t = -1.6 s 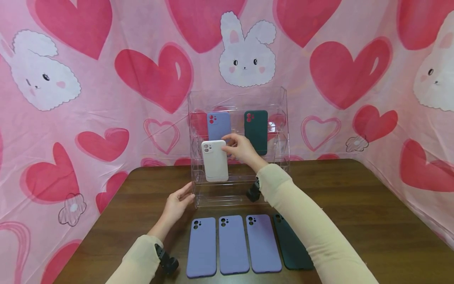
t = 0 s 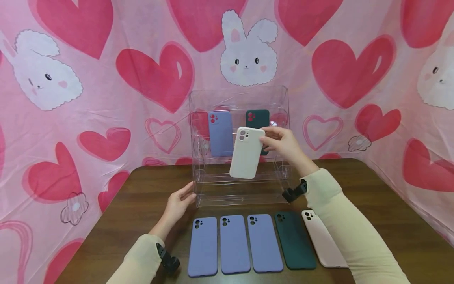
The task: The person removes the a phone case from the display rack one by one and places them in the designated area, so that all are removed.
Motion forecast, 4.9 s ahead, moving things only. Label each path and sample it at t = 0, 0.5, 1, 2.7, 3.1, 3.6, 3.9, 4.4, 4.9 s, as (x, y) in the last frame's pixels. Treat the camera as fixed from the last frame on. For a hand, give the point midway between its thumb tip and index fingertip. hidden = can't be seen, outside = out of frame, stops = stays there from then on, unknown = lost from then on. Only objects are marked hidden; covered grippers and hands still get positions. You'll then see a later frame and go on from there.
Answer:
white phone case: (247, 153) (268, 164) (301, 178) (357, 234) stops
right hand: (260, 134) (282, 143) (313, 156) (356, 212) (354, 215) (354, 208) (350, 184) (328, 148) (300, 123)

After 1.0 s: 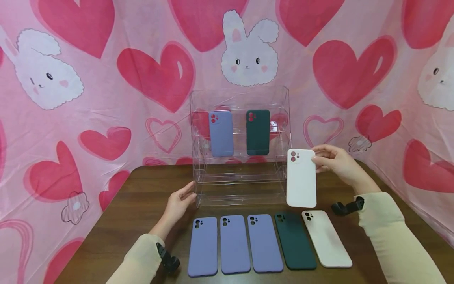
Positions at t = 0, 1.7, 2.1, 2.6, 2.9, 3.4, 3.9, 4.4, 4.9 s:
white phone case: (302, 178) (357, 234) (356, 234) stops
right hand: (314, 156) (356, 212) (354, 216) (354, 208) (350, 184) (328, 149) (300, 123) (279, 112) (268, 112)

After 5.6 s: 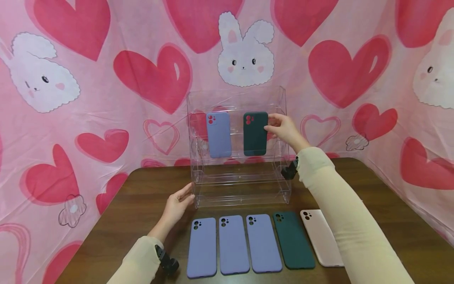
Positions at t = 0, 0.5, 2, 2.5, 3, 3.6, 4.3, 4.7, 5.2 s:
dark green phone case: (255, 134) (257, 129) (317, 161) (314, 180) (313, 184) (312, 186) stops
right hand: (266, 121) (269, 119) (332, 151) (326, 170) (324, 174) (319, 181) (322, 167) (318, 133) (286, 117)

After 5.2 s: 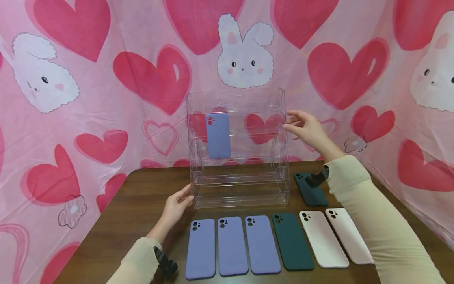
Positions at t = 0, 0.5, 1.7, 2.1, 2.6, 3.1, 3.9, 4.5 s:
purple phone case: (218, 136) (218, 136) (217, 136) (214, 138) (218, 131) (233, 124) (275, 124) (317, 134)
right hand: (285, 119) (251, 123) (227, 133) (223, 135) (228, 130) (243, 124) (288, 124) (330, 133)

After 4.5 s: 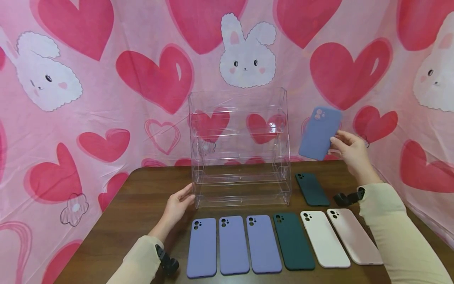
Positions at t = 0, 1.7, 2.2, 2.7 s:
purple phone case: (320, 134) (338, 186) stops
right hand: (333, 133) (349, 182) (346, 188) unknown

